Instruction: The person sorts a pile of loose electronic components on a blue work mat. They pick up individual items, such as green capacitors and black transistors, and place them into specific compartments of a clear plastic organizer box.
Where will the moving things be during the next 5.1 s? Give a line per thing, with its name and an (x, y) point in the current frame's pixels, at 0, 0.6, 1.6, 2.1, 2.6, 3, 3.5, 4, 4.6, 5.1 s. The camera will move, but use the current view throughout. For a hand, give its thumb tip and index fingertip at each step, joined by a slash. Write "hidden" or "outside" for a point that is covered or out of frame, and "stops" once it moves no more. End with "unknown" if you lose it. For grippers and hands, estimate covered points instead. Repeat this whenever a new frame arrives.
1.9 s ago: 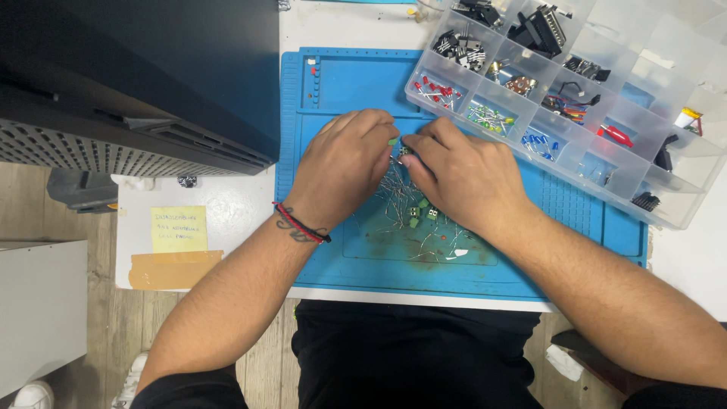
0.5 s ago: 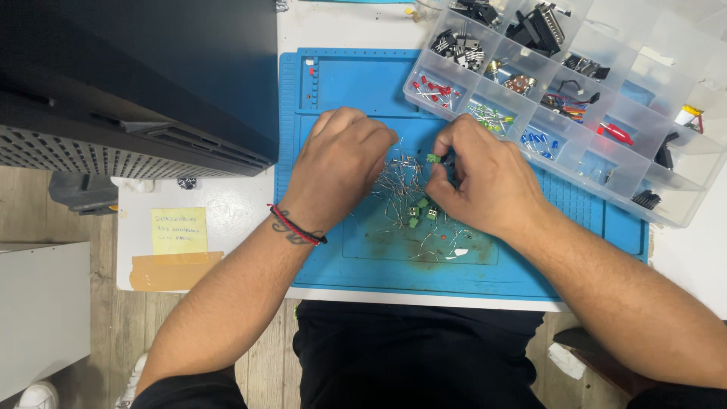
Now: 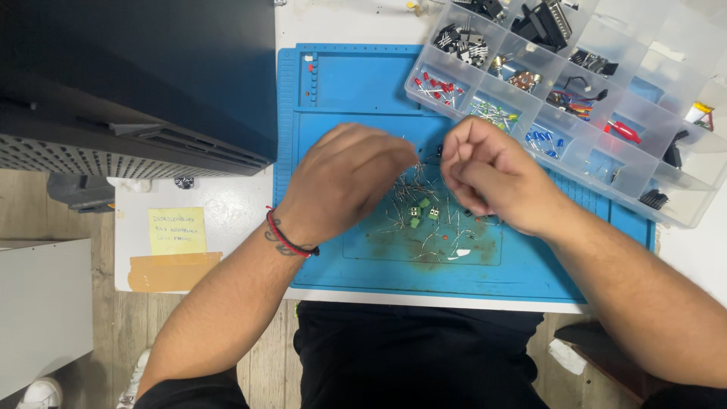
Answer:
green terminal block: (445, 152) (460, 145) (440, 167) (501, 110) hidden hidden hidden outside stops
green terminal block: hidden hidden (424, 176) (415, 175) (419, 177) (416, 174) hidden hidden (449, 168) (429, 156)
left hand: (404, 164)/(411, 161) (427, 207)/(430, 210) (414, 182)/(420, 169) (415, 184)/(424, 170) (416, 183)/(427, 174) (411, 181)/(424, 172) (410, 184)/(415, 161) (435, 184)/(450, 148) (445, 173)/(458, 162) (437, 159)/(450, 148)
right hand: (462, 174)/(445, 159) (454, 152)/(451, 131) (438, 174)/(442, 155) (500, 113)/(502, 98) unknown

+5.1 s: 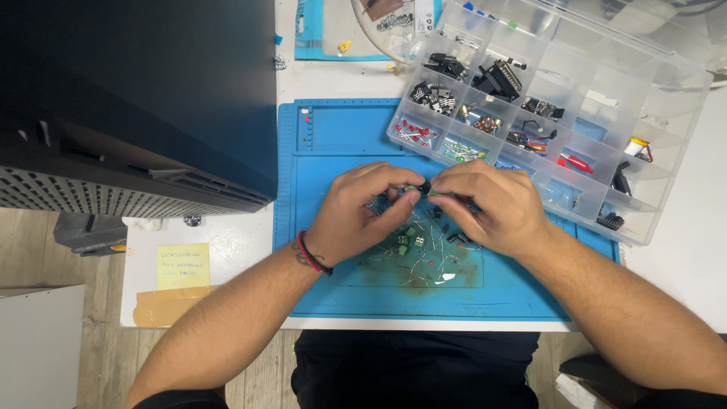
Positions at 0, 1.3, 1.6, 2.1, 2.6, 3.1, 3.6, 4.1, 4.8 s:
left hand: (414, 192)/(424, 182) (419, 200)/(431, 190) (421, 201)/(433, 191) (420, 200)/(432, 190) (420, 201)/(432, 193) (416, 197)/(430, 185) (423, 202)/(423, 180) (421, 205)/(419, 184) (419, 202)/(421, 160)
right hand: (431, 192)/(429, 187) (431, 196)/(424, 192) (430, 199)/(425, 194) (427, 199)/(426, 193) (430, 196)/(426, 192) (434, 194)/(432, 182) (550, 87)/(544, 76) (571, 12)/(600, 3) (424, 193)/(417, 190)

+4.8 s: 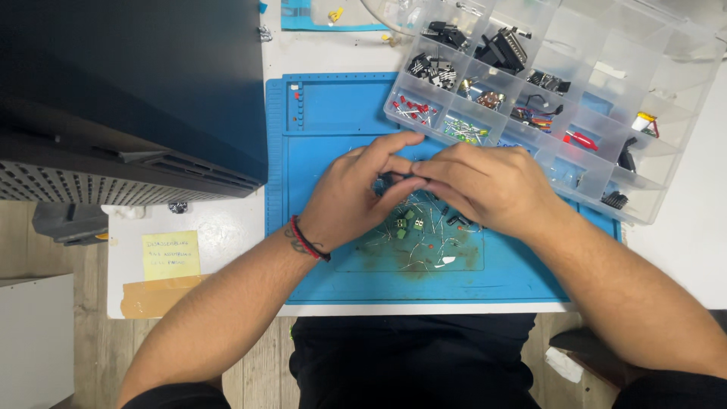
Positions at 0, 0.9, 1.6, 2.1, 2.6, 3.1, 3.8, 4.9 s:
green terminal block: (418, 224) (418, 224) (428, 213) (427, 210) (438, 203) (437, 194) (433, 203) (437, 207)
left hand: (420, 183)/(422, 138) (399, 184)/(410, 184) (389, 213)/(402, 219) (396, 202)/(412, 196) (428, 212)/(434, 193) (424, 198)/(427, 165) (431, 213)/(427, 172) (428, 212)/(434, 196)
right hand: (425, 173)/(417, 170) (411, 229)/(417, 214) (421, 230)/(433, 209) (419, 222)/(428, 201) (426, 209)/(435, 196) (428, 197)/(429, 186) (431, 205)/(422, 186) (429, 213)/(427, 191)

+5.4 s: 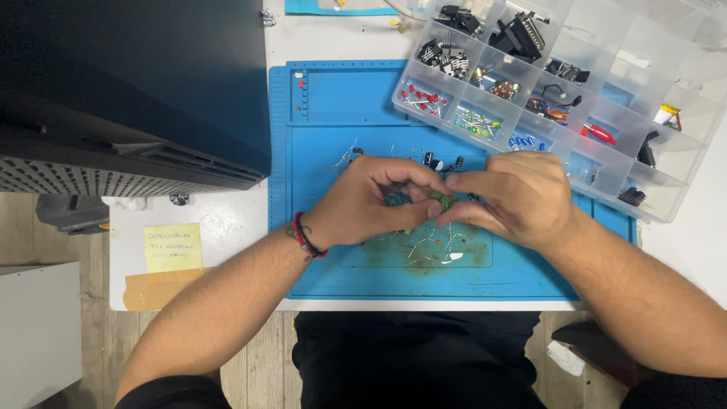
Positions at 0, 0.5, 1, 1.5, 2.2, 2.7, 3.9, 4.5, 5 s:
green terminal block: (436, 197) (426, 179) (428, 176) (428, 178) (426, 173) (437, 195) (462, 162) (463, 166) (453, 174)
green terminal block: hidden (435, 180) (437, 176) (438, 179) (437, 175) (443, 198) (470, 162) (470, 166) (469, 174)
green terminal block: (445, 202) (498, 148) (556, 87) hidden hidden hidden hidden hidden hidden
green terminal block: (405, 219) (405, 219) (405, 219) (405, 219) (405, 219) (405, 219) hidden hidden (424, 175)
left hand: (440, 211)/(449, 191) (435, 193)/(439, 168) (432, 186)/(443, 166) (433, 191)/(440, 171) (435, 186)/(441, 167) (442, 209)/(440, 184) (403, 236)/(410, 220) (407, 237)/(429, 222) (428, 185)/(436, 157)
right hand: (439, 210)/(451, 182) (481, 170)/(492, 168) (527, 95)/(548, 77) outside (441, 179)/(436, 161) (439, 187)/(435, 181) (464, 157)/(459, 149) (465, 164)/(460, 154) (452, 168)/(448, 166)

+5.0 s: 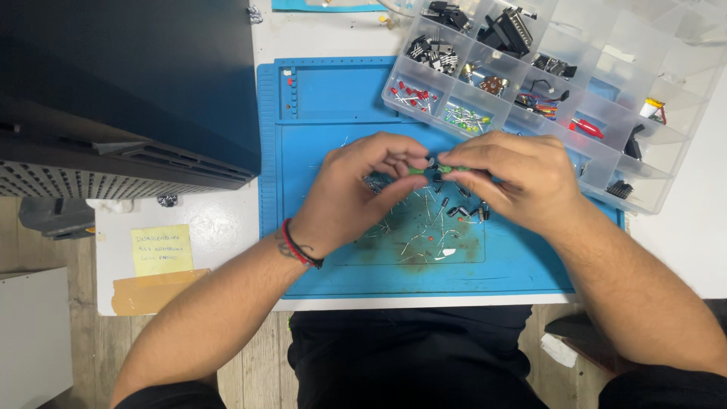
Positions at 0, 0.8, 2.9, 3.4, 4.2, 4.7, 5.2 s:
green terminal block: (416, 172) (434, 187) (427, 182) (413, 178) (440, 180) (441, 186) (440, 191)
left hand: (420, 182)/(427, 153) (428, 195)/(438, 170) (422, 189)/(437, 176) (420, 189)/(429, 147) (426, 186)/(435, 173) (430, 191)/(440, 177) (429, 191)/(440, 183)
right hand: (443, 164)/(440, 162) (431, 183)/(425, 178) outside (431, 186)/(425, 179) (447, 185)/(444, 170) (447, 185)/(446, 177) (440, 190)/(439, 180)

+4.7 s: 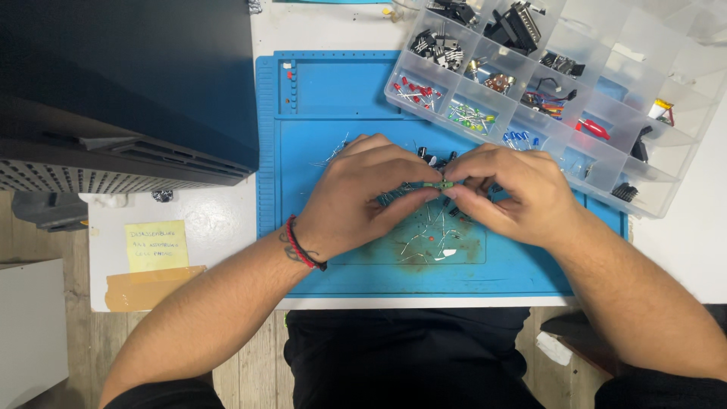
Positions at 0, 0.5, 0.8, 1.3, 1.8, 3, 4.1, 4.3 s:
green terminal block: (445, 185) (444, 191) (443, 190) (438, 187) (436, 192) (534, 111) hidden hidden
left hand: (433, 191)/(444, 177) (433, 190)/(444, 183) (435, 193)/(450, 177) (431, 190)/(439, 178) (435, 194)/(434, 185) (423, 225)/(432, 196) (417, 202)/(422, 211) (417, 202)/(435, 205)
right hand: (450, 184)/(450, 176) (444, 189)/(443, 180) (445, 191)/(447, 182) (444, 186)/(442, 180) (441, 184)/(436, 188) (534, 110)/(531, 102) unknown

